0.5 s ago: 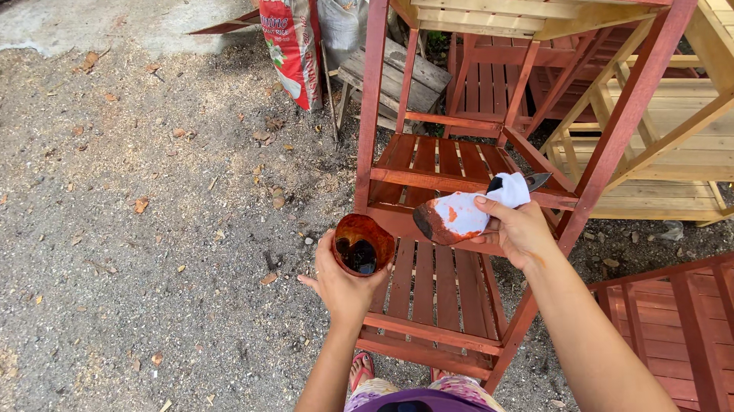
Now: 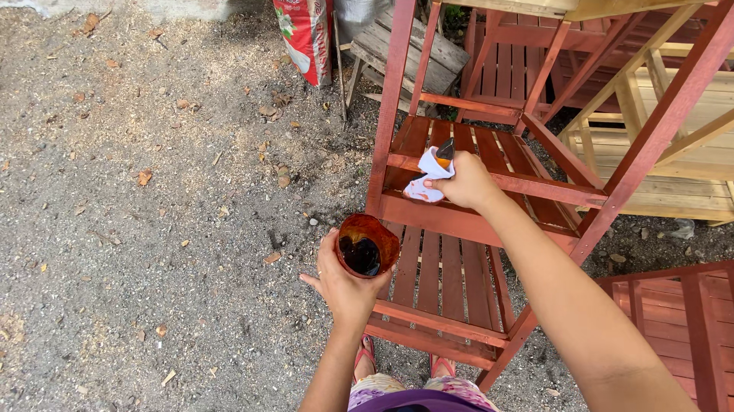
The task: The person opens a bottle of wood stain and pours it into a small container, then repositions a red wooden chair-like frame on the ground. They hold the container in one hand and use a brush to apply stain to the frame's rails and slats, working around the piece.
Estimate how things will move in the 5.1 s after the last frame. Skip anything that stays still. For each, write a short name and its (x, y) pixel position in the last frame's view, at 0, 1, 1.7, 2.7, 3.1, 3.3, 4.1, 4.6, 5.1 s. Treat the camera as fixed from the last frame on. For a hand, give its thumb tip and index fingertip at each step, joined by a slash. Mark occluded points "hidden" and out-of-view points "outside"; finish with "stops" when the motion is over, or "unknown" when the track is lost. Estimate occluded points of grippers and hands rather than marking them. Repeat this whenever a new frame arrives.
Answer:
small red-stained plastic cup: (366, 246) (395, 234) (443, 241) (456, 248) (454, 248) (454, 249) (406, 261) (390, 254) (383, 253)
paintbrush wrapped in white cloth: (434, 174) (527, 197) (520, 249) (519, 249) (518, 252) (527, 255) (526, 216) (512, 214) (546, 224)
left hand: (392, 266)/(333, 230) (415, 260)/(365, 212) (459, 275)/(422, 212) (455, 269)/(435, 220) (439, 263)/(434, 220) (440, 265)/(430, 219) (425, 289)/(380, 240) (412, 280)/(364, 236) (404, 277)/(356, 235)
right hand: (425, 186)/(433, 166) (520, 205)/(530, 193) (516, 238)/(518, 238) (479, 242)/(497, 250) (479, 243)/(494, 252) (496, 247)/(499, 252) (522, 200)/(528, 213) (501, 199)/(506, 210) (536, 206)/(541, 219)

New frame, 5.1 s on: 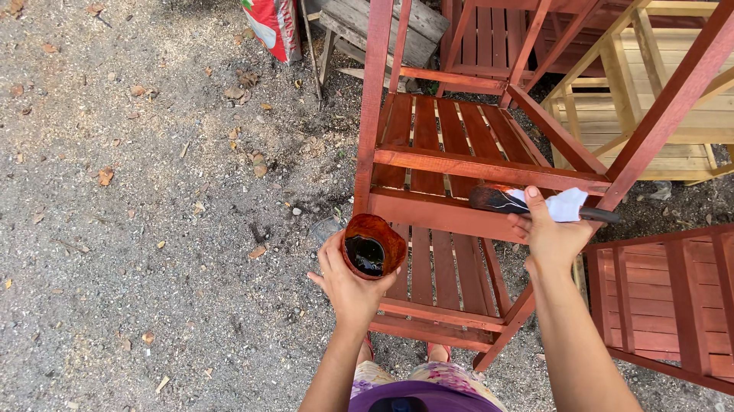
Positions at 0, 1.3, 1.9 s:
small red-stained plastic cup: (373, 247) (385, 243) (404, 245)
paintbrush wrapped in white cloth: (542, 205) (596, 220) (601, 207)
left hand: (397, 270)/(343, 231) (410, 271)/(358, 227) (428, 273)/(376, 226)
right hand: (531, 187)/(537, 199) (580, 207)/(595, 210) (577, 193)/(593, 210)

